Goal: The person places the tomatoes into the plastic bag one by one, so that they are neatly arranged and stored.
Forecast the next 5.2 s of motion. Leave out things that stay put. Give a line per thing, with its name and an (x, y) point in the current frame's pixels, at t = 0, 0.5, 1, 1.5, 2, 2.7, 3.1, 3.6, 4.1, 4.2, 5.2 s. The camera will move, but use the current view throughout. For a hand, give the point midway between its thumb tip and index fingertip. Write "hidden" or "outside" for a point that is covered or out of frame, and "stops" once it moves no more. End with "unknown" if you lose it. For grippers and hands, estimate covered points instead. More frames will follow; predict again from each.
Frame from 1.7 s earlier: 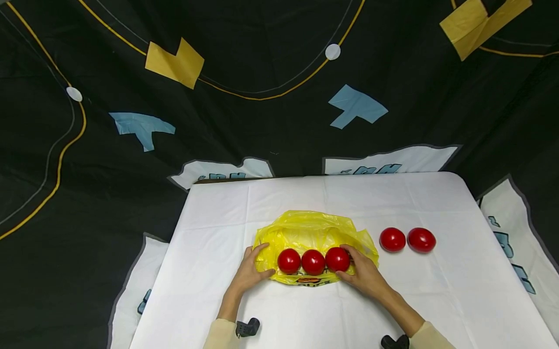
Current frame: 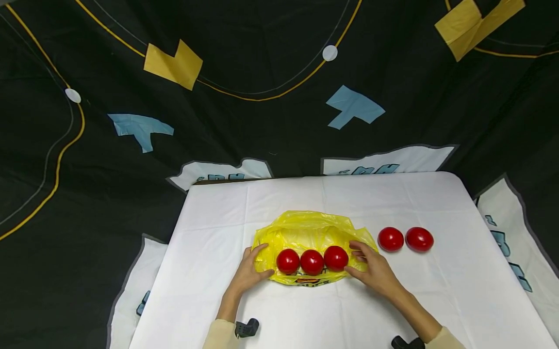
red tomato: (419, 239) (419, 239) (419, 239) (419, 239) (419, 239) (419, 240) (420, 240) (421, 242) (424, 244) (424, 244) (398, 238)
right hand: (339, 255) (356, 253) (389, 245) (416, 237) (420, 236) (414, 237) (413, 239) (414, 242) (418, 244) (418, 243) (392, 238)

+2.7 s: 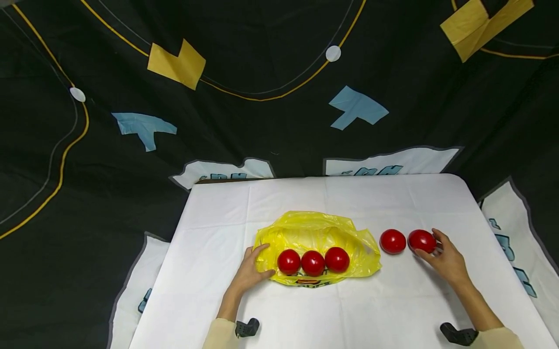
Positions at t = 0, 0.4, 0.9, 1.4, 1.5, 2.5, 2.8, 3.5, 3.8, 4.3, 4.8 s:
red tomato: (422, 242) (422, 242) (424, 245) (427, 247) (427, 247) (400, 240) (391, 240) (350, 243) (336, 249) (323, 249) (313, 244)
right hand: (416, 239) (416, 242) (417, 245) (420, 246) (420, 246) (394, 240) (384, 240) (344, 243) (330, 248) (316, 247) (305, 242)

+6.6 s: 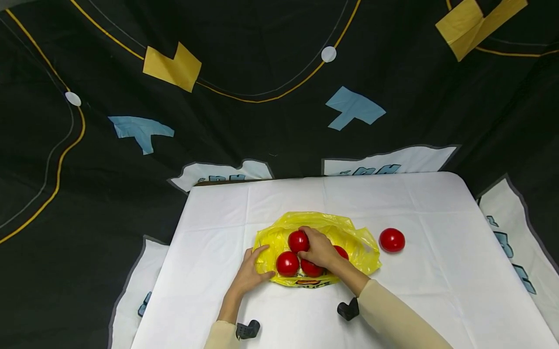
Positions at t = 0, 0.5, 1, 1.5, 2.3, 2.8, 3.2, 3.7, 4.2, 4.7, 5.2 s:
right hand: (292, 239) (292, 240) (293, 240) (295, 239) (319, 232) (343, 234) (370, 230) (385, 230) (386, 234) (385, 236) (384, 238)

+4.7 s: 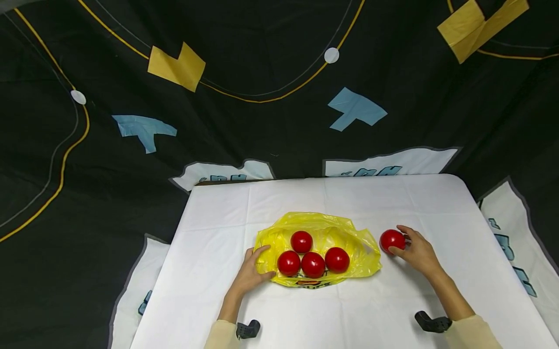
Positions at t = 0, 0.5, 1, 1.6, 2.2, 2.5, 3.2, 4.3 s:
red tomato: (392, 242) (393, 242) (393, 241) (393, 243) (397, 245) (397, 244) (389, 239) (358, 239)
right hand: (386, 238) (385, 239) (385, 240) (385, 241) (390, 244) (390, 242) (382, 237) (352, 238)

